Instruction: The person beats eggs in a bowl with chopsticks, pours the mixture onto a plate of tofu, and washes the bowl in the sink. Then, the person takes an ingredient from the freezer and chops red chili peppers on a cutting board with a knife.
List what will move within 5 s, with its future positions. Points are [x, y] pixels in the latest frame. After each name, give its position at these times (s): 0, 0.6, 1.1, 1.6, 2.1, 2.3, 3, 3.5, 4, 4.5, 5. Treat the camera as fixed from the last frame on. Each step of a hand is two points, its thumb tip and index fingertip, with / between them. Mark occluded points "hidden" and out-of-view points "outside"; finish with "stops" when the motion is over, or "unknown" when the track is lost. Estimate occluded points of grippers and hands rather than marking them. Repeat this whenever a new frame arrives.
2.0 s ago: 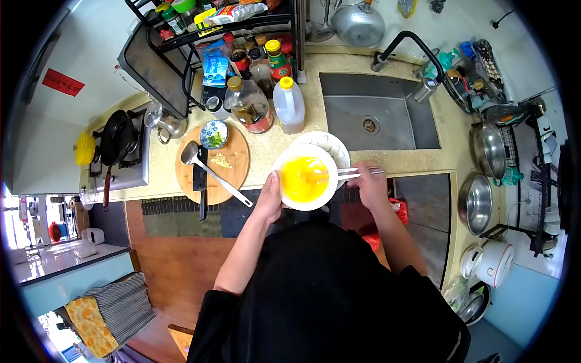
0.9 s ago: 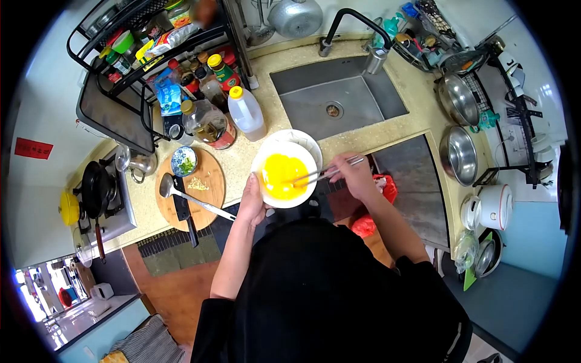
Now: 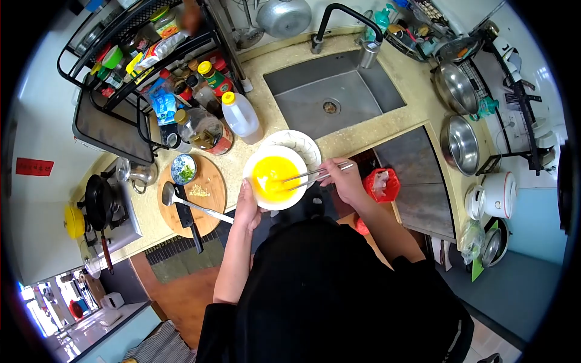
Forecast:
white bowl: [275, 178] [266, 180] [278, 176] [274, 168] [258, 178] [258, 184] [264, 173] [264, 159] [285, 149] stops
pair of metal chopsticks: [315, 175] [327, 172] [344, 162] [347, 160] [343, 160] [341, 160] [341, 161] [339, 161] [335, 167] [329, 170] [327, 170]
left hand: [246, 179]/[258, 175] [241, 183]/[249, 180] [254, 177]/[258, 175] [251, 168]/[254, 170] [234, 180]/[238, 179] [235, 186]/[239, 186] [251, 181]/[245, 176] [257, 179]/[252, 160] [270, 168]/[269, 151] [268, 167]/[268, 151] [264, 167]/[265, 150]
right hand: [331, 156]/[325, 161] [345, 163]/[335, 166] [364, 154]/[354, 157] [365, 152]/[357, 156] [360, 151]/[353, 155] [358, 151]/[351, 155] [360, 152]/[352, 155] [358, 153]/[350, 157] [341, 165]/[339, 166] [335, 172]/[335, 173] [333, 171]/[333, 172]

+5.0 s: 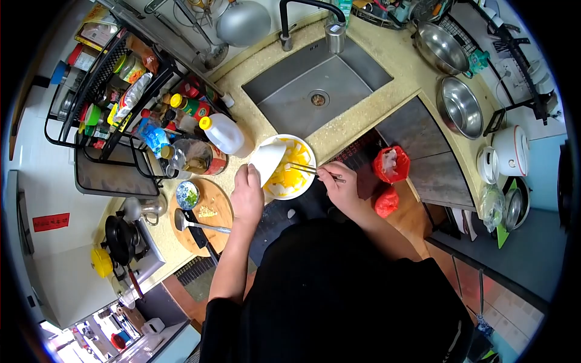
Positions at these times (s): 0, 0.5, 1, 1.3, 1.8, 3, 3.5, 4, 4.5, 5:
white bowl: [266, 161] [264, 162] [261, 167] [262, 168] [266, 165] [262, 164] [251, 171] [247, 172] [252, 166] [255, 161]
pair of metal chopsticks: [314, 171] [317, 171] [324, 170] [327, 171] [327, 172] [310, 182] [299, 187] [296, 188] [299, 173] [296, 141]
left hand: [254, 180]/[250, 164] [254, 181]/[249, 166] [251, 183]/[243, 169] [254, 184]/[245, 172] [258, 186]/[251, 172] [249, 185]/[245, 170] [240, 192]/[235, 176] [235, 192]/[229, 178] [240, 185]/[235, 171] [243, 181]/[239, 166]
right hand: [320, 170]/[321, 171] [323, 169]/[325, 171] [330, 167]/[331, 170] [332, 168]/[331, 168] [333, 168]/[331, 168] [314, 178]/[315, 179] [303, 179]/[303, 181] [295, 185]/[298, 183] [308, 161]/[303, 166] [314, 130]/[309, 134]

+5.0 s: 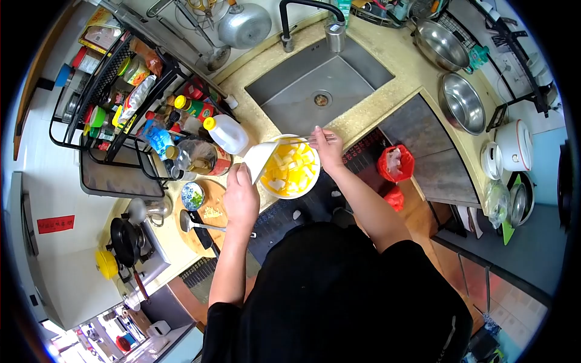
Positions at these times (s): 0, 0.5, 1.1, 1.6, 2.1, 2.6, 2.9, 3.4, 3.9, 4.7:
white bowl: [260, 160] [264, 160] [283, 135] [322, 86] [326, 76] [332, 66] [328, 69] [324, 77] [315, 77] [318, 89]
pair of metal chopsticks: [300, 140] [317, 154] [368, 101] [332, 63] [305, 39] [341, 52] [334, 55] [356, 77] [345, 73] [354, 82]
left hand: [248, 179]/[243, 165] [252, 184]/[248, 165] [258, 146]/[262, 142] [310, 93]/[312, 98] [317, 80]/[320, 86] [329, 70]/[330, 71] [324, 74]/[322, 78] [318, 82]/[320, 86] [320, 79]/[312, 85] [309, 93]/[310, 100]
right hand: [317, 128]/[313, 133] [341, 144]/[333, 150] [400, 97]/[388, 100] [323, 24]/[327, 35] [290, 24]/[297, 30] [350, 59]/[347, 58] [353, 71]/[350, 73] [334, 71]/[321, 57] [325, 82]/[328, 83] [319, 69]/[327, 79]

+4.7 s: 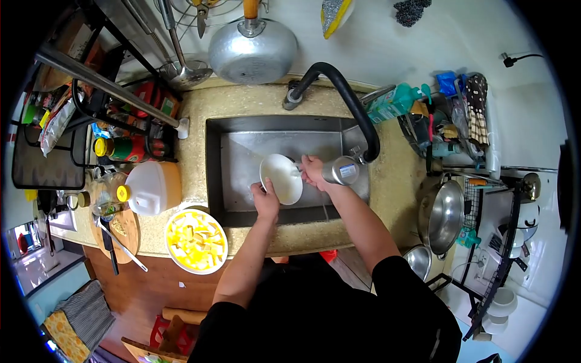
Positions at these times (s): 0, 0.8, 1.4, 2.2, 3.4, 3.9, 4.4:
white bowl: [281, 179] [296, 171] [312, 161] [305, 161] [305, 161] [308, 160] [309, 167]
pair of metal chopsticks: [322, 200] [324, 209] [340, 197] [333, 200] hidden [337, 200] [342, 198]
left hand: [267, 179]/[264, 183] [310, 160]/[298, 147] [320, 191]/[322, 178] [321, 194]/[322, 176] [295, 162]/[290, 166] [311, 170]/[303, 172] [315, 198]/[318, 182]
right hand: [301, 155]/[300, 171] [312, 160]/[307, 168] [327, 148]/[323, 154] [324, 149]/[317, 158] [314, 168]/[318, 150] [317, 171]/[323, 145] [324, 151]/[319, 160]

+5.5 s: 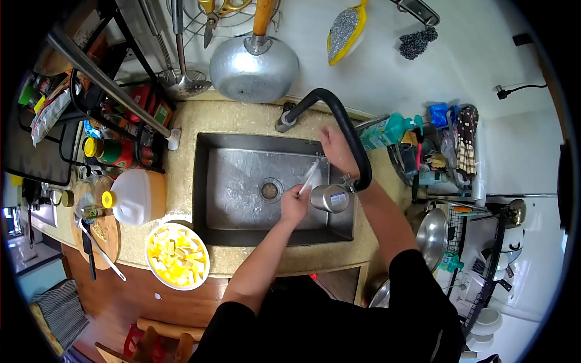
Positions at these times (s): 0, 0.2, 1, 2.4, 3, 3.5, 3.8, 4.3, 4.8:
white bowl: [310, 178] [283, 194] [232, 195] [308, 277] [510, 308] [504, 268] [507, 260] [505, 281] [505, 281]
pair of metal chopsticks: hidden hidden hidden [316, 309] [489, 324] [483, 281] [482, 279] [438, 330] outside
left hand: [307, 187]/[307, 190] [275, 197]/[276, 200] [212, 181]/[220, 179] [311, 263]/[320, 236] [265, 283]/[275, 265] [259, 315]/[261, 297] [281, 311]/[288, 295] [321, 260]/[327, 248] [329, 309]/[333, 299]
right hand: [321, 132]/[322, 131] [312, 106]/[312, 103] [330, 234]/[326, 231] [314, 288]/[310, 277] [515, 315]/[509, 313] [508, 267]/[505, 269] [501, 267]/[505, 263] [396, 305]/[392, 301] outside

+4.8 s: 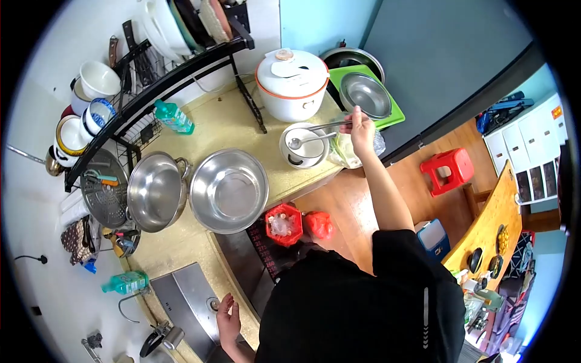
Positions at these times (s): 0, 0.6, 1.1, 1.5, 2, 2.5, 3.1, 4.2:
left hand: [234, 304]/[228, 296] [242, 298]/[234, 289] [232, 331]/[214, 320] outside/[253, 346] outside outside outside outside
right hand: [355, 107]/[345, 121] [333, 116]/[330, 120] [275, 204]/[263, 197] [190, 322]/[185, 318] outside outside outside outside

